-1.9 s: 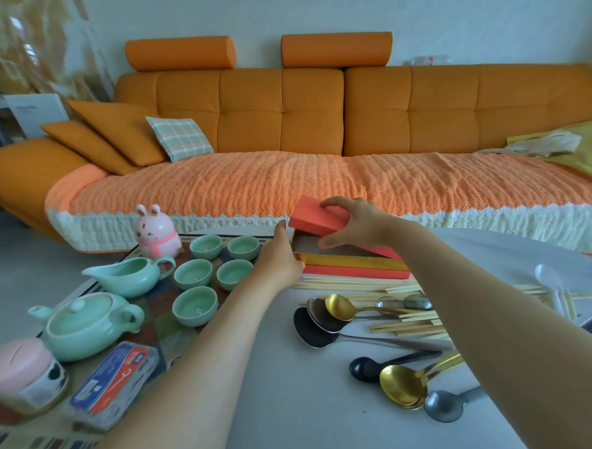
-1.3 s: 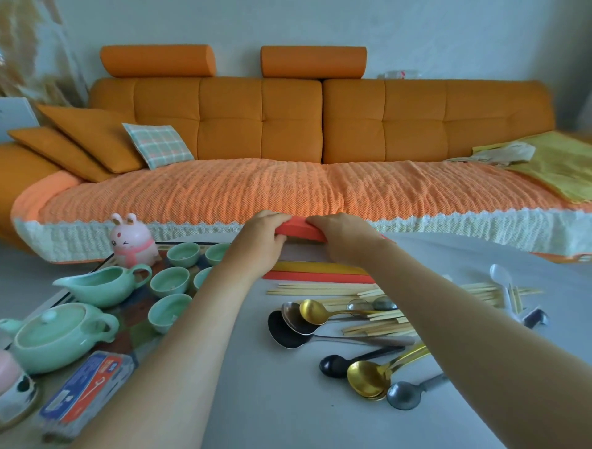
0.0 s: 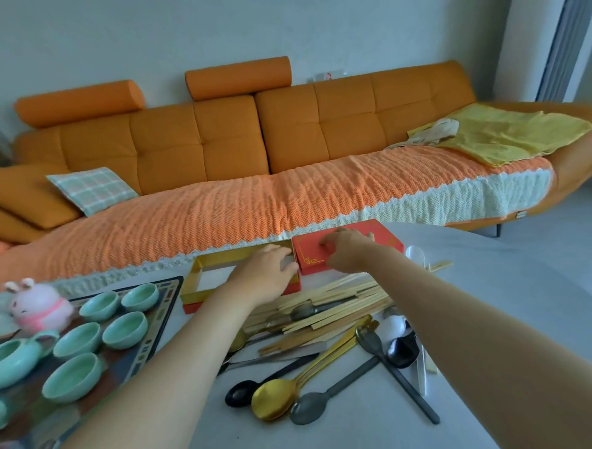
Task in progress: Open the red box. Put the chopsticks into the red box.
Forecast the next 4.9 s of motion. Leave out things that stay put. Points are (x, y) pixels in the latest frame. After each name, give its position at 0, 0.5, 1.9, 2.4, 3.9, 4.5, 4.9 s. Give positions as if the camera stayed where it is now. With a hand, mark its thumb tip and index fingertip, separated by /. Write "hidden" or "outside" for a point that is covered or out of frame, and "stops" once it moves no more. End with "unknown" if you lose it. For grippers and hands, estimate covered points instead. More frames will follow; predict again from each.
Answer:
wooden chopsticks: hidden hidden (259, 320) (221, 307) hidden hidden hidden
wooden chopsticks: hidden hidden hidden hidden (271, 327) (234, 299) hidden
left hand: (295, 259)/(291, 244) (231, 287)/(247, 276) (254, 319)/(257, 319) (180, 314)/(188, 290) (237, 328)/(248, 334) (195, 309)/(202, 285) (222, 320)/(224, 293)
right hand: (331, 259)/(319, 242) (284, 280)/(258, 279) (266, 321)/(257, 314) (262, 296)/(252, 295) (298, 326)/(276, 319) (278, 280)/(265, 280) (278, 295)/(261, 297)

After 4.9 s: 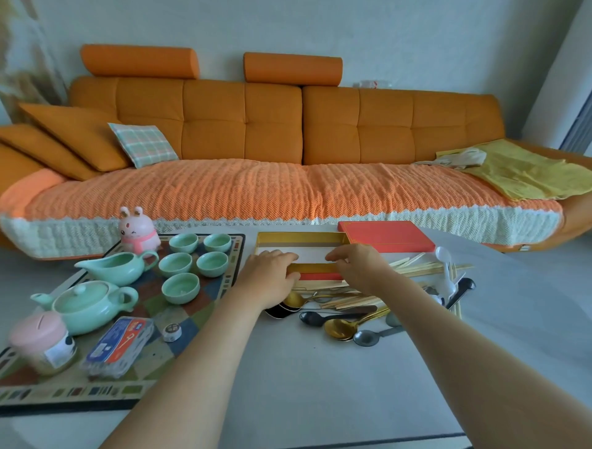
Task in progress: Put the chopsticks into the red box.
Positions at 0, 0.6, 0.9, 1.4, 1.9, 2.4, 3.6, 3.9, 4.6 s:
wooden chopsticks: hidden (337, 286) (326, 272) (304, 250) hidden hidden hidden hidden hidden
wooden chopsticks: hidden hidden hidden hidden hidden (374, 277) (304, 248) hidden hidden
left hand: (299, 268)/(297, 250) (319, 283)/(327, 279) (297, 258)/(306, 263) (276, 256)/(279, 242) (304, 262)/(298, 245) (359, 279)/(360, 275) (268, 248)/(271, 234) (296, 270)/(292, 252) (334, 285)/(339, 274)
right hand: (342, 259)/(325, 259) (365, 275)/(346, 275) (357, 274)/(346, 272) (346, 246)/(332, 245) (342, 257)/(331, 254) (400, 276)/(379, 259) (347, 243)/(339, 244) (334, 251)/(329, 257) (375, 282)/(363, 268)

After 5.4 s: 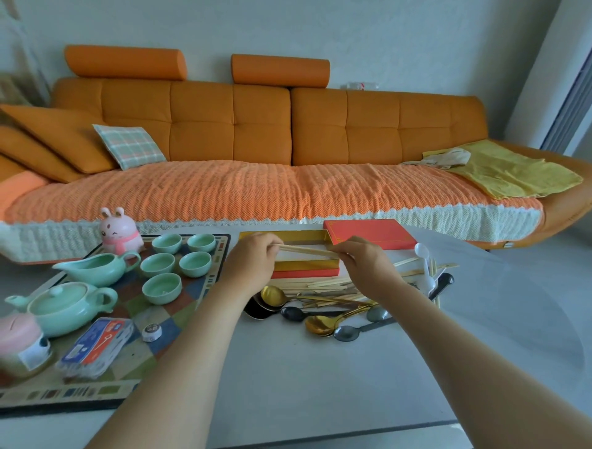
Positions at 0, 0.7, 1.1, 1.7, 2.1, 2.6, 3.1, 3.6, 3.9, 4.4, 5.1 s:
wooden chopsticks: hidden hidden hidden (323, 270) (289, 248) hidden hidden hidden hidden hidden hidden
wooden chopsticks: hidden hidden hidden hidden hidden hidden hidden (294, 284) (291, 261) hidden hidden
left hand: (275, 242)/(281, 242) (283, 264)/(279, 251) (309, 263)/(315, 264) (304, 269)/(313, 264) (259, 244)/(266, 240) (276, 263)/(274, 251) (277, 263)/(285, 265) (282, 283)/(285, 277) (270, 257)/(279, 258) (270, 257)/(274, 250) (282, 260)/(288, 259)
right hand: (342, 252)/(333, 249) (318, 259)/(305, 257) (357, 258)/(344, 259) (342, 265)/(332, 266) (323, 248)/(312, 246) (313, 254)/(300, 253) (310, 271)/(302, 274) (313, 277)/(304, 278) (316, 252)/(306, 253) (323, 251)/(305, 248) (322, 259)/(308, 261)

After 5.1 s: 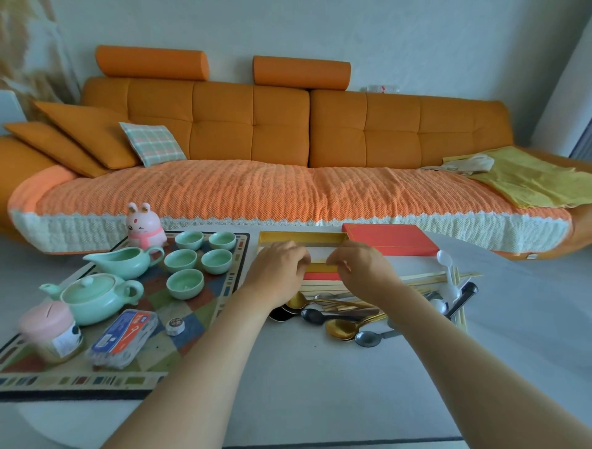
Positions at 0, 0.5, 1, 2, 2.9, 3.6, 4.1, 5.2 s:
wooden chopsticks: hidden (318, 285) (314, 275) (307, 259) hidden hidden hidden hidden
left hand: (304, 261)/(309, 261) (298, 283)/(311, 274) (290, 274)/(303, 270) (298, 264)/(295, 255) (301, 268)/(306, 271) (291, 262)/(301, 262) (291, 261)/(295, 247) (311, 277)/(315, 277)
right hand: (343, 262)/(329, 263) (337, 283)/(328, 276) (333, 268)/(324, 269) (330, 262)/(319, 259) (328, 271)/(318, 276) (332, 264)/(322, 265) (343, 250)/(329, 251) (335, 288)/(332, 288)

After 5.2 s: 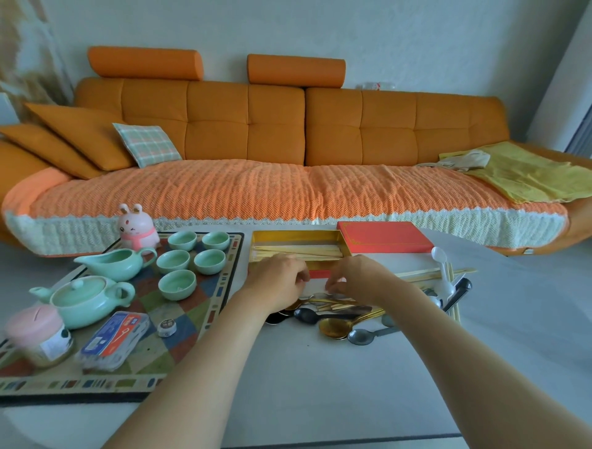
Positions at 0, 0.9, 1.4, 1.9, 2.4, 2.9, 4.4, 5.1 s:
wooden chopsticks: hidden hidden hidden hidden (376, 281) (357, 283) (318, 254) hidden
left hand: (304, 276)/(309, 276) (283, 253)/(288, 240) (295, 264)/(295, 251) (322, 256)/(326, 248) (365, 277)/(368, 275) (348, 275)/(351, 268) (307, 261)/(304, 245) (364, 274)/(370, 267)
right hand: (329, 286)/(325, 287) (339, 245)/(327, 244) (323, 261)/(312, 257) (368, 253)/(350, 253) (395, 279)/(375, 276) (368, 275)/(357, 275) (344, 256)/(327, 249) (394, 277)/(368, 272)

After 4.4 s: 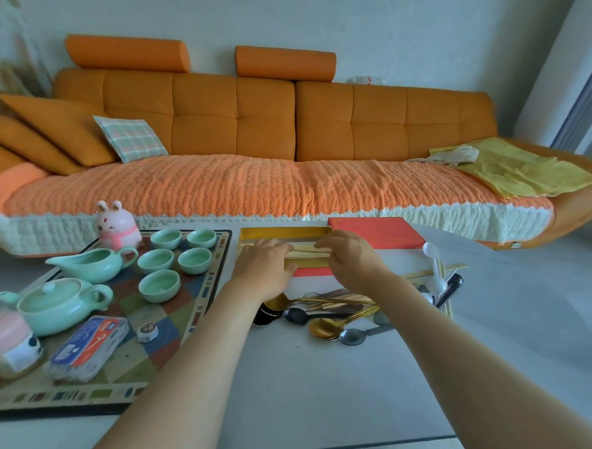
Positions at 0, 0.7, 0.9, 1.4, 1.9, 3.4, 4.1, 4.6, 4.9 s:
wooden chopsticks: hidden (364, 277) (361, 274) (346, 280) (299, 250) hidden hidden hidden hidden
wooden chopsticks: hidden hidden hidden hidden hidden hidden (358, 289) (327, 245) (301, 248)
left hand: (297, 259)/(293, 243) (355, 271)/(361, 264) (352, 279)/(352, 284) (334, 274)/(343, 267) (268, 240)/(274, 241) (331, 265)/(335, 260) (351, 292)/(346, 279) (297, 240)/(300, 242) (281, 250)/(285, 236)
right hand: (335, 253)/(317, 246) (385, 274)/(359, 269) (387, 269)/(359, 260) (363, 271)/(351, 271) (340, 248)/(325, 249) (371, 280)/(352, 278) (379, 272)/(369, 277) (369, 248)/(353, 242) (336, 243)/(322, 241)

